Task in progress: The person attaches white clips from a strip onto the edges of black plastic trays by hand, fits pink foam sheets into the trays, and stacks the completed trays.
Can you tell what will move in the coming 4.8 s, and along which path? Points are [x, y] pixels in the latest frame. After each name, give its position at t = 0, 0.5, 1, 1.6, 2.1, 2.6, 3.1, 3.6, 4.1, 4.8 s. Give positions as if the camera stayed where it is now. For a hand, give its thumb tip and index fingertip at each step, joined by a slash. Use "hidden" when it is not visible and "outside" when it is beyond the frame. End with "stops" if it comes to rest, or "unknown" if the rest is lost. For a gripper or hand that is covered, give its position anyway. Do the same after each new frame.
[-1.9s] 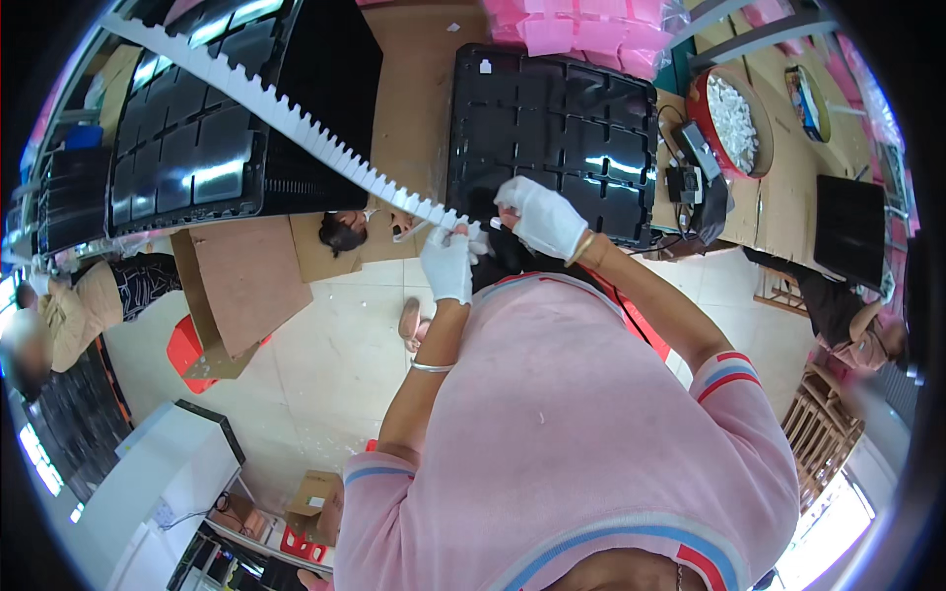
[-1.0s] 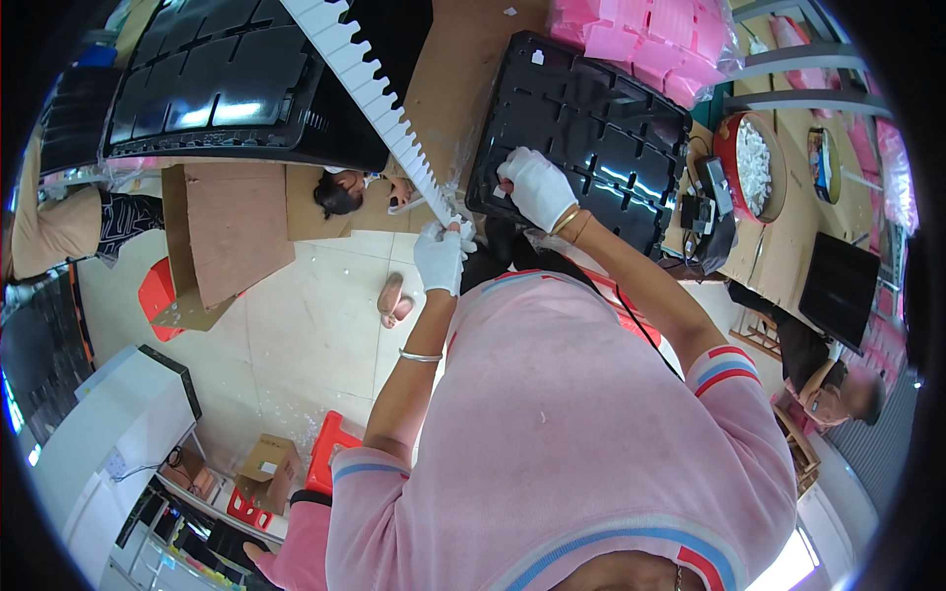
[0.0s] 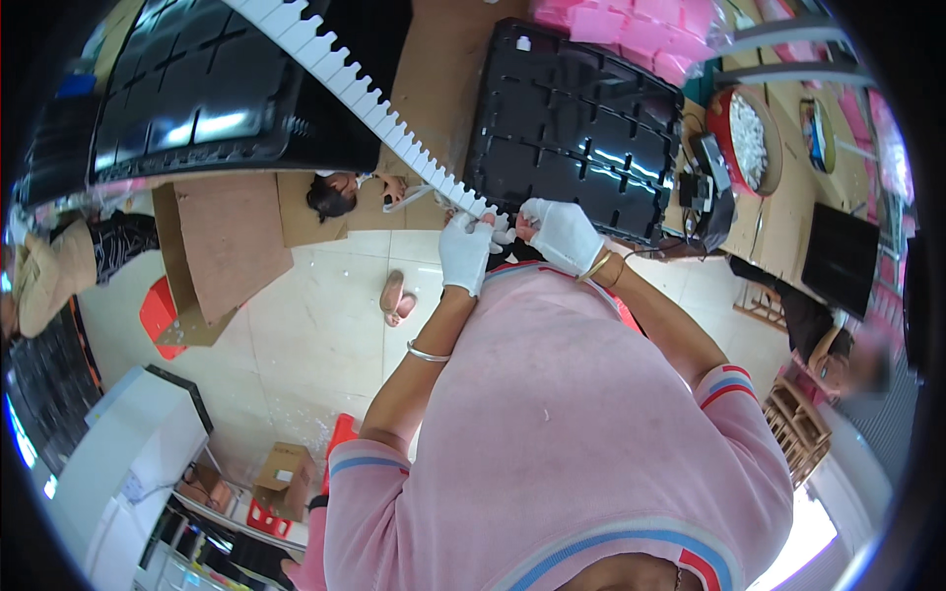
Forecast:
long white notched clip strip: [370, 111] [466, 50] [381, 169] [508, 89] [506, 75] [535, 42] [515, 44] [324, 128] [376, 120] [405, 22]
small white tab: hidden [556, 224] [637, 231] [629, 220] [645, 222] hidden hidden hidden hidden hidden
small white tab: hidden hidden hidden hidden hidden hidden [607, 200] [650, 104] [648, 103] hidden
left hand: [490, 216]/[491, 211] [545, 210]/[541, 215] [499, 244]/[493, 244] [562, 222]/[558, 224] [561, 212]/[556, 211] [582, 190]/[576, 189] [572, 184]/[570, 190] [473, 242]/[472, 254] [488, 207]/[491, 216] [494, 187]/[498, 197]
right hand: [522, 233]/[526, 225] [567, 221]/[566, 213] [644, 227]/[644, 229] [635, 217]/[636, 213] [653, 220]/[653, 213] [655, 184]/[647, 170] [616, 192]/[617, 185] [661, 97]/[661, 95] [653, 98]/[656, 97] [712, 122]/[711, 121]

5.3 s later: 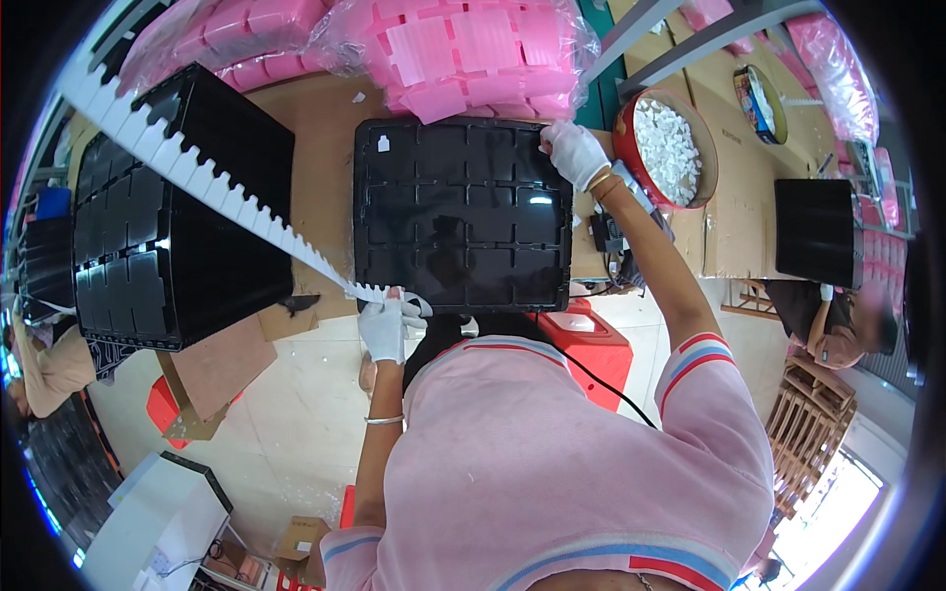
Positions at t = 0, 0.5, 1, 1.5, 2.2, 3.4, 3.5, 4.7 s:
long white notched clip strip: [222, 197] [222, 234] [217, 232] [188, 285] [201, 260] [191, 192] stops
pink foam sheet: hidden hidden hidden hidden hidden [466, 52] [466, 52] [477, 139]
left hand: [394, 287]/[405, 295] [395, 285]/[402, 293] [399, 283]/[405, 293] [388, 285]/[399, 293] [396, 285]/[408, 294] [315, 311]/[299, 312] [320, 307]/[302, 303] [373, 183]/[357, 161]
right hand: [546, 143]/[550, 143] [545, 145]/[550, 143] [551, 162]/[546, 162] [515, 156]/[509, 149] [399, 131]/[403, 130] [666, 151]/[675, 132] [624, 137]/[637, 116] [568, 207]/[561, 204]

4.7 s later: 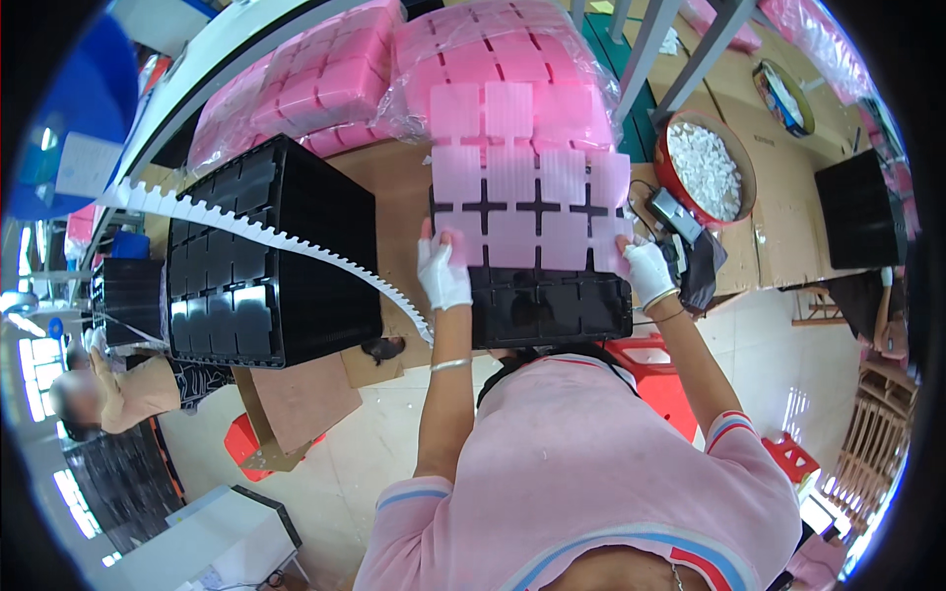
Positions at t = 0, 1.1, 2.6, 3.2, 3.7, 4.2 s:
black plastic tray: [532, 276] [532, 276] [532, 276] [197, 329] [213, 293] [226, 267]
pink foam sheet: [529, 189] [528, 256] [532, 257] hidden hidden hidden
left hand: [446, 236]/[430, 219] [449, 310]/[436, 296] [509, 350]/[506, 300] [274, 453]/[272, 443] [226, 351]/[219, 366] [233, 325]/[210, 342]
right hand: [618, 239]/[613, 237] [618, 292]/[628, 279] [606, 346]/[606, 334] [580, 295]/[569, 265] [286, 189]/[264, 167] [277, 190]/[265, 174]

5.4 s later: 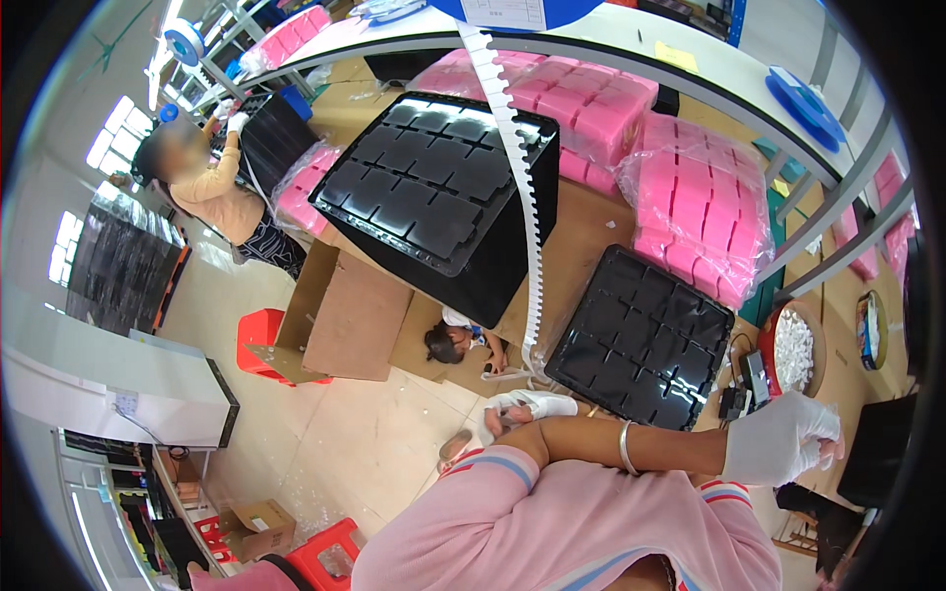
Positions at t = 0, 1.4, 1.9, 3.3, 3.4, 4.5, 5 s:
long white notched clip strip: [522, 174] [522, 174] [522, 174] [524, 210] [521, 212] [498, 219] [513, 216]
small white tab: hidden hidden hidden [576, 361] [577, 358] [616, 271] [617, 278]
left hand: [821, 456]/[817, 459] [808, 424]/[811, 427] [805, 424]/[810, 428] [555, 358]/[556, 359] [550, 361]/[551, 362] [557, 378]/[557, 377] [560, 375]/[559, 375]
right hand: [490, 410]/[497, 420] [560, 439]/[560, 447] [562, 446]/[562, 451] [587, 358]/[591, 354] [590, 350]/[595, 347] [621, 262]/[624, 264] [619, 273]/[618, 272]

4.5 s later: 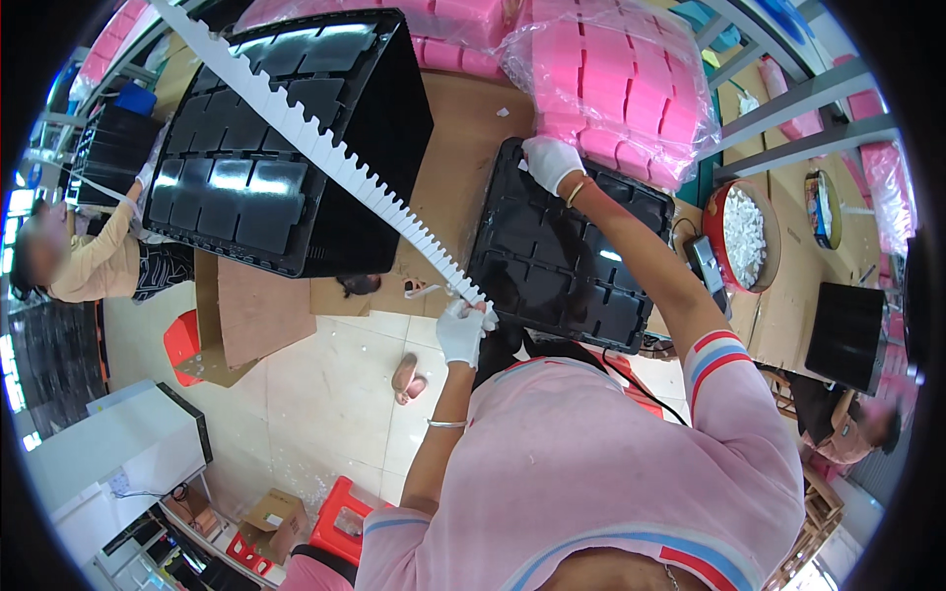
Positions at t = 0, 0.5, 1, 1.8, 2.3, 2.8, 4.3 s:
long white notched clip strip: [343, 167] [363, 155] [409, 165] [374, 181] [360, 203] [389, 176] [372, 205]
small white tab: [523, 165] [525, 176] [527, 187] hidden hidden hidden hidden
right hand: [527, 155]/[531, 156] [526, 168]/[526, 167] [537, 182]/[535, 184] [526, 155]/[528, 155] [529, 234]/[528, 235] [530, 157]/[533, 154] [504, 305]/[504, 300]

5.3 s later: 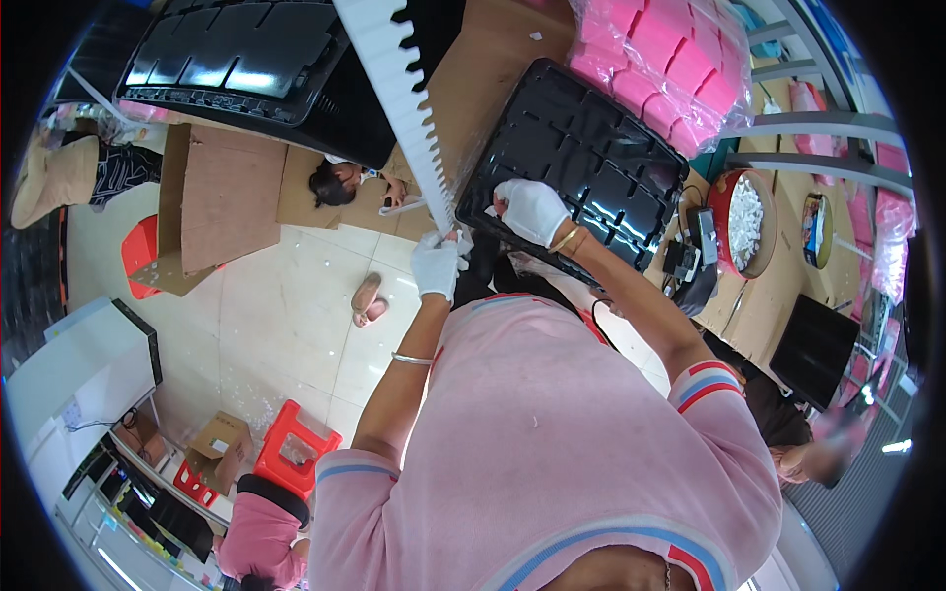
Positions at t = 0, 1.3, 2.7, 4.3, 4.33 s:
long white notched clip strip: [409, 118] [422, 103] [387, 121] [360, 110] [365, 108]
small white tab: hidden [518, 241] [611, 275] hidden hidden
left hand: [454, 232]/[457, 236] [508, 238]/[507, 231] [507, 253]/[502, 262] [524, 244]/[521, 246] [528, 244]/[525, 246]
right hand: [498, 209]/[504, 208] [530, 243]/[534, 236] [620, 271]/[621, 272] [733, 224]/[736, 216] [732, 225]/[736, 216]

